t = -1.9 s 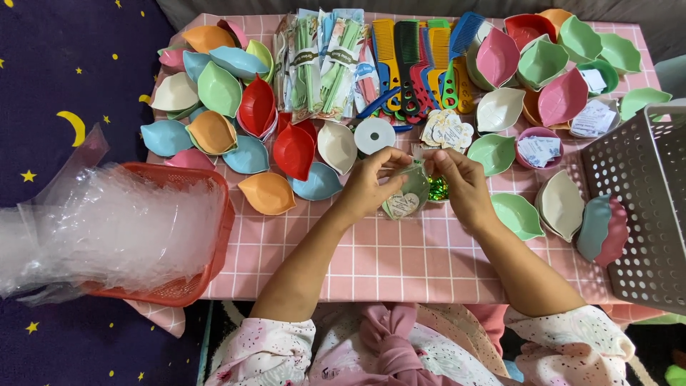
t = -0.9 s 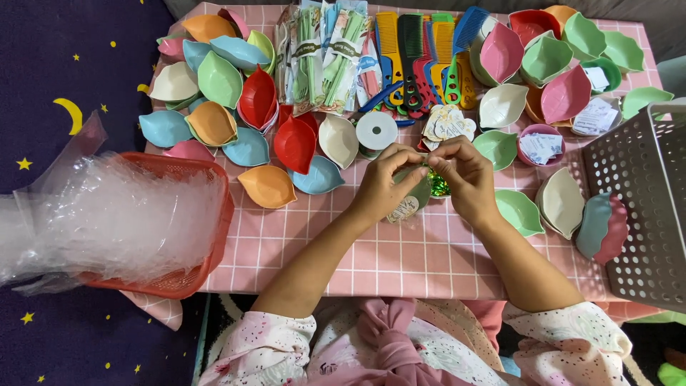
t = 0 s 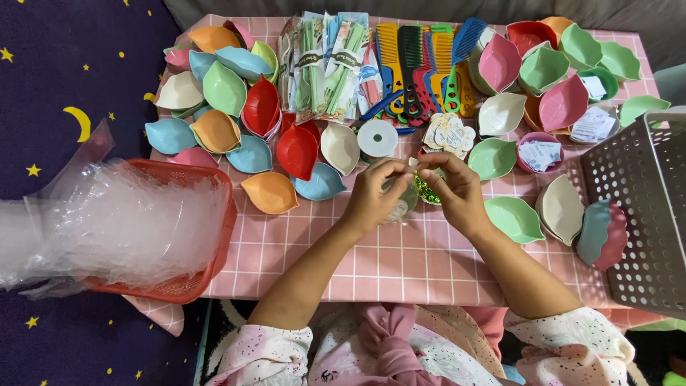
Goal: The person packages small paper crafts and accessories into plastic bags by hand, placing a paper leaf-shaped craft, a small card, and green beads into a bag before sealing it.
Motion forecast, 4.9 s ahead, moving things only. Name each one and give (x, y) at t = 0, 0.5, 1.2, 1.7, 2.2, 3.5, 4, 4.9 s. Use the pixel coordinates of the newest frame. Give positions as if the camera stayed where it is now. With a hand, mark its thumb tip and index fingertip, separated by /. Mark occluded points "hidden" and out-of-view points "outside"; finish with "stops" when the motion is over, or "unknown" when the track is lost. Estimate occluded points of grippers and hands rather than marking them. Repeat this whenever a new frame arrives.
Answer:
bagged green leaf dish with heart card: (402, 199) (397, 180) (393, 183) (406, 188) (422, 189) (403, 181) (400, 180) (398, 199)
left hand: (411, 176)/(414, 174) (374, 147)/(371, 156) (368, 154)/(367, 150) (386, 163)/(382, 163) (406, 175)/(407, 173) (382, 157)/(377, 151) (381, 160)/(373, 144) (400, 174)/(399, 167)
right hand: (417, 175)/(417, 165) (388, 201)/(414, 153) (388, 205)/(407, 159) (385, 202)/(407, 161) (402, 190)/(413, 173) (387, 205)/(410, 156) (392, 200)/(406, 160) (413, 175)/(411, 171)

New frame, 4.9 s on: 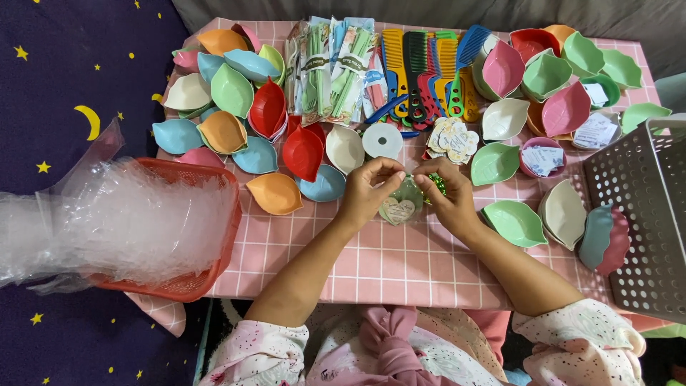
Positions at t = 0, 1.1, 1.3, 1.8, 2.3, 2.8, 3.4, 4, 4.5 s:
bagged green leaf dish with heart card: (402, 202) (401, 206) (401, 207) (407, 206) (405, 209) (407, 219) (404, 214) (406, 211) (409, 198)
right hand: (417, 178)/(415, 173) (413, 178)/(413, 179) (415, 178)/(415, 179) (415, 175)/(413, 172) (417, 178)/(415, 177) (411, 187)/(410, 186) (412, 187)/(410, 183) (416, 182)/(416, 178) (403, 196)/(412, 163)

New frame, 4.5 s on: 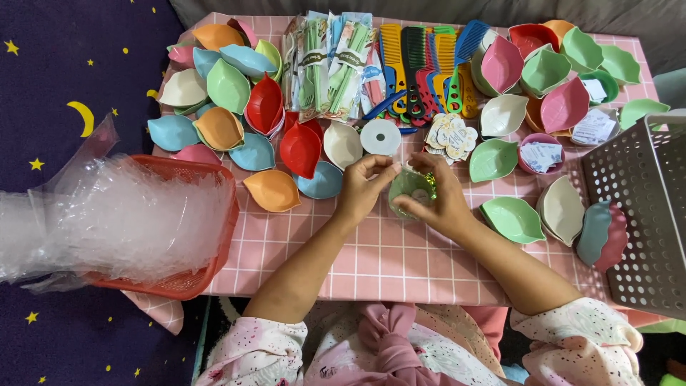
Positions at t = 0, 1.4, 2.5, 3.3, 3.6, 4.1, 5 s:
bagged green leaf dish with heart card: (408, 194) (397, 186) (383, 175) (384, 178) (385, 179) (388, 183) (407, 166)
left hand: (401, 169)/(400, 164) (378, 155)/(378, 153) (358, 159)/(361, 148) (358, 149)/(356, 139) (352, 161)/(358, 151) (357, 159)/(361, 145) (390, 167)/(393, 139)
right hand: (402, 192)/(411, 158) (389, 202)/(393, 162) (410, 180)/(406, 158) (410, 177)/(404, 179) (414, 177)/(411, 179) (411, 179)/(407, 178) (427, 163)/(424, 148)

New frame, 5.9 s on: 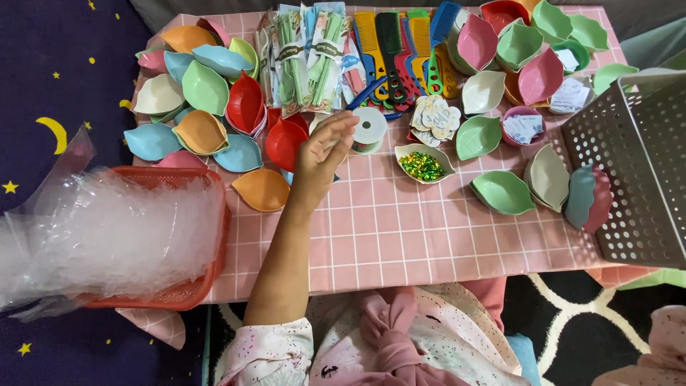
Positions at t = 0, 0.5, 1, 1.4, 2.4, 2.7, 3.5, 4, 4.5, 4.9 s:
bagged green leaf dish with heart card: (517, 146) (624, 140) stops
green leaf-shaped dish: (504, 192) (504, 192) (504, 192) (504, 192) (504, 192) (503, 188) (472, 219) (472, 219) (465, 216) (482, 193)
stack of pink and blue leaf dishes: (588, 198) (588, 198) (588, 198) (588, 198) (541, 155) (530, 183) stops
gray perforated plastic basket: (640, 172) (640, 172) (640, 172) (640, 172) (640, 172) (640, 172) (644, 162) (627, 186) stops
left hand: (352, 139)/(356, 118) (332, 130)/(342, 115) (331, 129)/(341, 114) (331, 129)/(339, 114) (304, 120)/(312, 108) (296, 120)/(305, 108) (295, 120)/(303, 109) (295, 122)/(304, 110) (292, 120)/(303, 107) (290, 119)/(299, 105)

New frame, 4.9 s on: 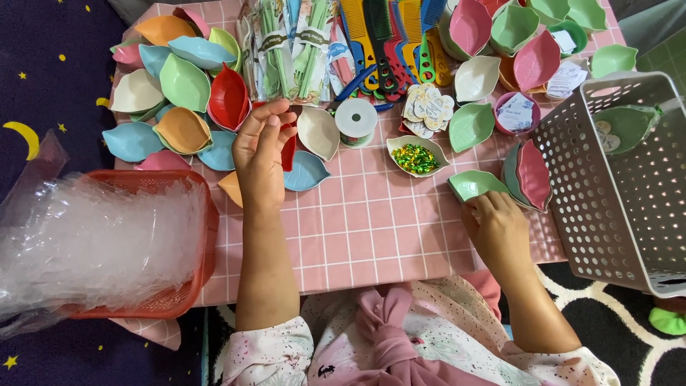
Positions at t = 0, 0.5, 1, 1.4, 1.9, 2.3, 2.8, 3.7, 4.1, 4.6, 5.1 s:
green leaf-shaped dish: (478, 188) (447, 171) (390, 202) stops
clear plastic bag: hidden hidden hidden hidden hidden hidden hidden hidden hidden (171, 232) (236, 318)
left hand: (274, 118)/(283, 103) (257, 119)/(266, 103) (225, 123)/(212, 95) (237, 119)/(231, 97) (261, 114)/(263, 104) (257, 120)/(264, 105) (258, 120)/(264, 106) (304, 152)/(301, 131) (229, 250)/(210, 255) (159, 247)/(170, 246) (176, 375)/(167, 365)
right hand: (470, 209)/(472, 210) (446, 194)/(445, 195) (410, 211)/(403, 209) (418, 206)/(408, 207) (414, 210)/(408, 212) (412, 212)/(407, 214) (411, 213)/(410, 216) (410, 214)/(407, 217) (415, 206)/(420, 200) (411, 192)/(420, 183) (406, 190)/(404, 172)

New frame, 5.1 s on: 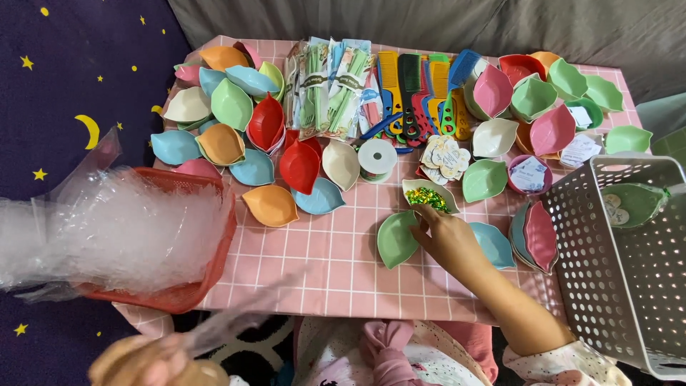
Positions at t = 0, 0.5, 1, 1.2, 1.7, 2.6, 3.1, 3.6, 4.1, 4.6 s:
green leaf-shaped dish: (398, 238) (394, 248) (433, 172) (416, 173) (404, 191) (384, 206) (387, 216) stops
clear plastic bag: (241, 316) (338, 263) (365, 246) (368, 247) (366, 241) (367, 237) (371, 238) stops
left hand: (179, 358)/(173, 348) (346, 212)/(358, 211) (373, 203)/(378, 200) (376, 205)/(380, 201) (377, 196)/(381, 192) (368, 207)/(375, 196) (371, 200)/(380, 199) stops
right hand: (416, 227)/(415, 210) (414, 234)/(410, 216) (472, 152)/(473, 147) (447, 150)/(445, 145) (424, 166)/(425, 162) (402, 183)/(401, 177) (399, 190)/(397, 186) (399, 188)/(397, 184) (458, 160)/(462, 145) (451, 166)/(464, 153)

